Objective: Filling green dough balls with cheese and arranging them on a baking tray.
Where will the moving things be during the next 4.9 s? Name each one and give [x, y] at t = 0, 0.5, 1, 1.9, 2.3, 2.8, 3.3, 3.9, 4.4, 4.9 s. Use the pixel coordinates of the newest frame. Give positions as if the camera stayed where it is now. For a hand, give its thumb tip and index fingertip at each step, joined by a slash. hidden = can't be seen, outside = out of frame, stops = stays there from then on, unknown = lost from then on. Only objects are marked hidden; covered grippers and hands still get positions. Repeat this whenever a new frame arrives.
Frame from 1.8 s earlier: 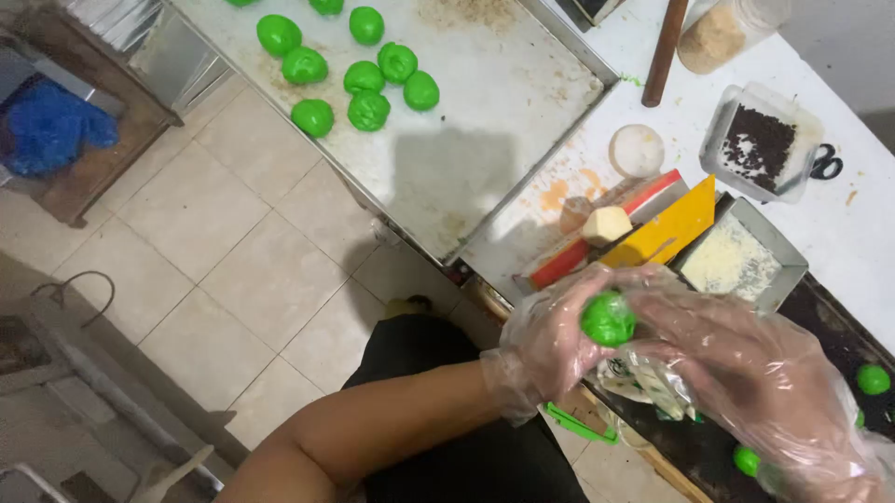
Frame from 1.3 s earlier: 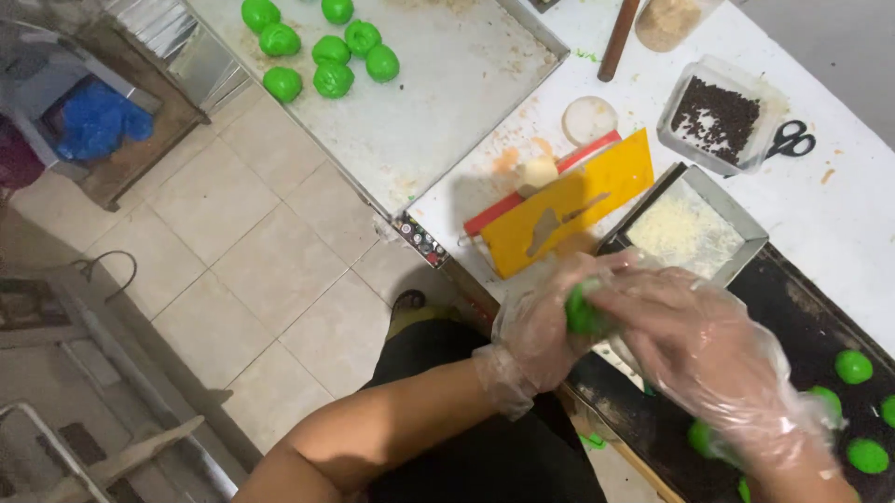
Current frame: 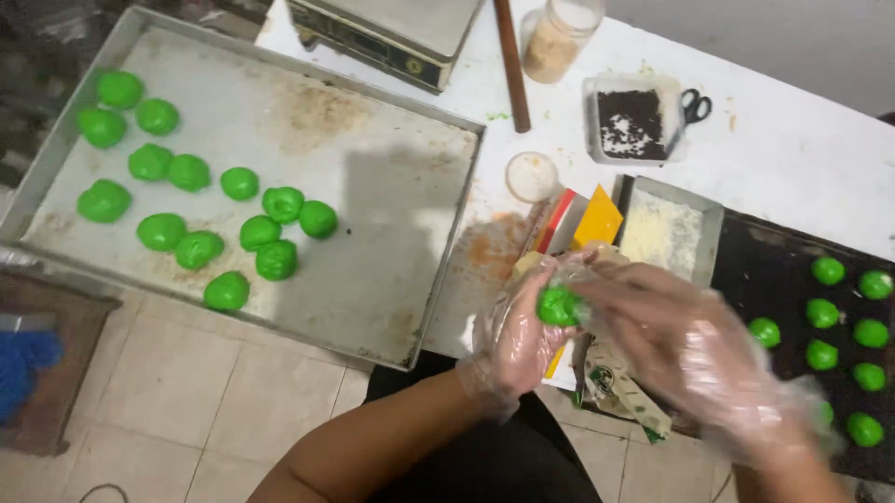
green dough ball: [559, 305] [590, 316] [712, 377] [757, 429] [690, 343] [694, 333] [653, 321] [750, 439] outside [802, 330]
left hand: [550, 262]/[591, 251] [591, 274]/[633, 275] [743, 383]/[750, 331] [771, 377]/[796, 364] [693, 285]/[713, 274] [680, 333]/[712, 299] [630, 273]/[670, 275] [749, 390]/[786, 389] outside [885, 403]/[883, 384]
right hand: [601, 320]/[577, 290] [602, 330]/[599, 306] [701, 399]/[712, 350] [769, 424]/[762, 409] [649, 401]/[694, 313] [687, 353]/[674, 318] [679, 353]/[695, 315] [743, 445]/[738, 426] [850, 475]/[807, 419] [796, 333]/[797, 310]

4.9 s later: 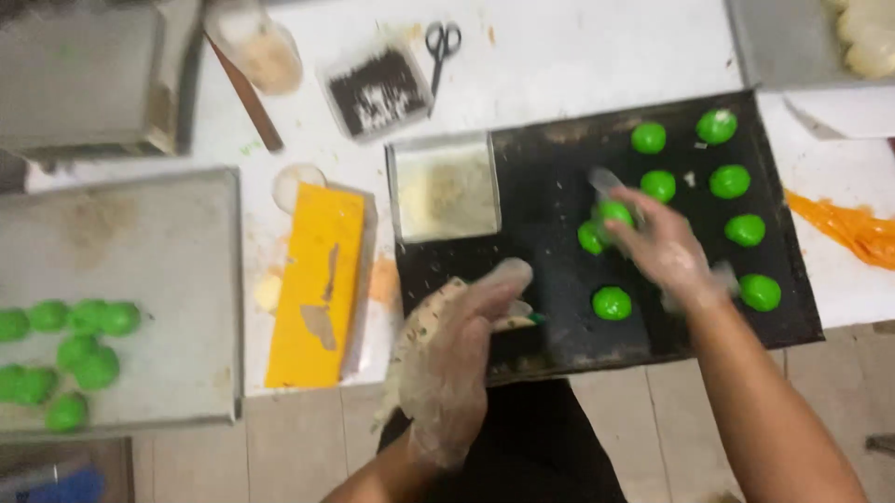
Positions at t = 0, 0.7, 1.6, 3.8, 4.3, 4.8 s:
green dough ball: [613, 219] [585, 186] stops
left hand: [477, 318]/[519, 286] [507, 240]/[525, 223] [573, 197]/[560, 168] [254, 408]/[280, 401] [281, 476]/[272, 419] [223, 443]/[191, 483]
right hand: [610, 225]/[611, 198] [599, 161]/[585, 130] [610, 196]/[600, 164] [200, 455]/[174, 301] outside/[116, 425] outside/[129, 474]

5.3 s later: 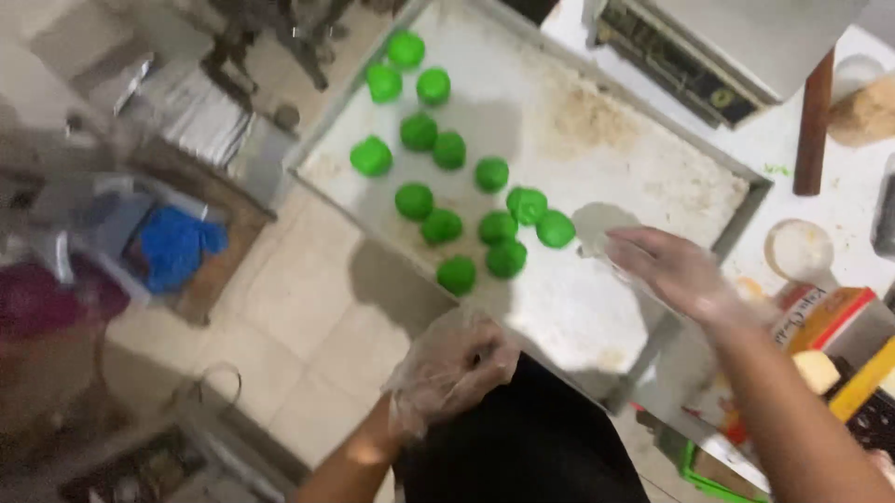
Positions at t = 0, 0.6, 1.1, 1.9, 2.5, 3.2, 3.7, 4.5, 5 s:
green dough ball: [555, 229] [549, 243] [595, 291] outside [816, 488] [866, 453] [825, 422] [817, 450] [798, 451]
left hand: [519, 348]/[493, 374] [442, 289]/[434, 317] [582, 295]/[599, 293] outside [812, 479]/[805, 449] [884, 455]/[857, 429] [828, 418]/[796, 381] [819, 446]/[775, 400] [804, 448]/[752, 398]
right hand: [612, 250]/[610, 238] [552, 258]/[569, 250] [590, 356]/[593, 320] outside [772, 496]/[840, 490] outside/[853, 499] outside outside outside

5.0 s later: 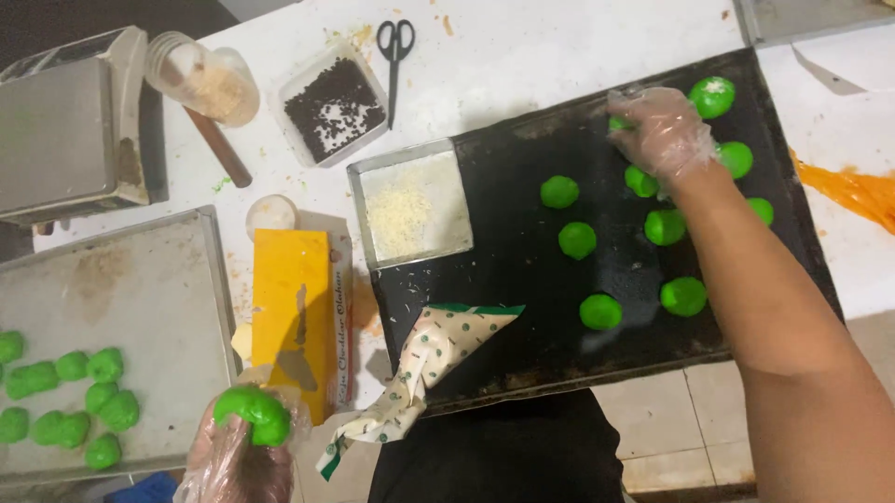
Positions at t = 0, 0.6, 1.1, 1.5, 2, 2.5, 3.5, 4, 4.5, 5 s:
green dough ball: [253, 414] [254, 414] [246, 419] [215, 437] [244, 413] [295, 405] [327, 423] [278, 467] [270, 495] [269, 489]
patterned piping bag: [434, 349] [434, 349] [434, 349] [434, 349] [434, 349] [434, 349] [420, 346] [449, 324] [421, 349] [430, 346]
left hand: [240, 414]/[245, 386] [243, 418]/[246, 387] [233, 426]/[239, 404] [365, 398]/[363, 376] [339, 360]/[337, 337] [290, 405]/[298, 374] [349, 448]/[315, 401] [234, 494]/[272, 445] outside/[262, 473] outside/[257, 468]
right hand: [609, 137]/[604, 106] [563, 248]/[548, 217] [562, 214]/[565, 172] [558, 203]/[554, 173] [658, 228]/[662, 195] [435, 450]/[412, 356] [399, 402]/[378, 356] [432, 363]/[423, 361] [412, 406]/[384, 370] [397, 403]/[386, 364]

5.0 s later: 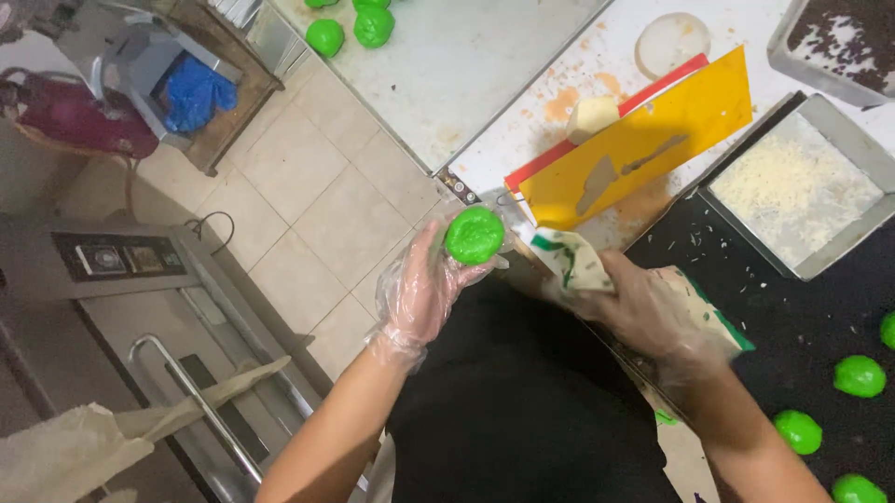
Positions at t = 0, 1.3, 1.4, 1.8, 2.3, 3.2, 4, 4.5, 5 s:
green dough ball: [474, 235] [537, 249] [534, 247] [534, 251] [533, 243] [442, 222] [441, 218] [451, 225] [487, 228]
patterned piping bag: [657, 293] [655, 294] [654, 294] [647, 294] [644, 288] [648, 297] [624, 288] [615, 281] [606, 288]
left hand: [436, 219]/[472, 208] [508, 222]/[551, 226] [506, 222]/[549, 224] [549, 276]/[548, 228] [521, 239]/[542, 220] [408, 205]/[436, 197] [405, 202]/[436, 194] [417, 207]/[445, 201] [451, 211]/[488, 207]
right hand: [574, 292]/[590, 256] [584, 263]/[584, 278] [578, 266]/[578, 276] [581, 274]/[567, 262] [571, 280]/[574, 277] [583, 299]/[580, 285] [558, 307]/[550, 285] [553, 283]/[541, 263] [569, 281]/[538, 290]

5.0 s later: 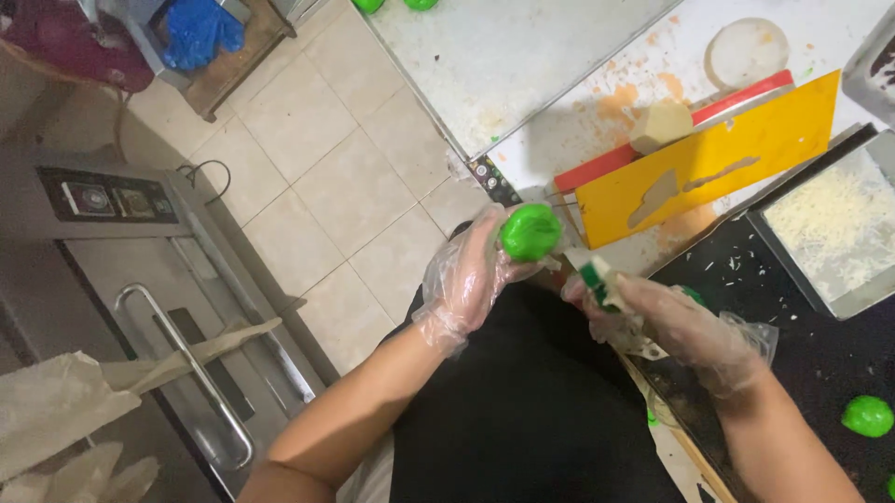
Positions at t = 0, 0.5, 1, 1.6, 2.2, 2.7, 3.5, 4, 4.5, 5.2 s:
green dough ball: [530, 232] [544, 240] [551, 248] [557, 249] [523, 234] [509, 228] [484, 227] [505, 234] [521, 231] [547, 235]
patterned piping bag: [646, 310] [635, 292] [621, 293] [613, 288] [608, 285] [617, 299] [620, 295] [627, 293] [611, 294] [599, 286]
left hand: [496, 210]/[532, 209] [512, 214]/[546, 215] [543, 253]/[558, 230] [554, 276]/[539, 230] [526, 256]/[517, 216] [478, 203]/[517, 205] [452, 208]/[487, 205] [474, 218]/[514, 213] [509, 230]/[520, 214] [554, 263]/[526, 221]
right hand: [613, 300]/[573, 302] [596, 277]/[570, 275] [578, 274]/[581, 279] [578, 267]/[579, 259] [580, 314]/[592, 273] [599, 307]/[596, 291] [606, 297]/[585, 278] [607, 277]/[582, 275] [583, 284]/[580, 286] [574, 263]/[590, 286]

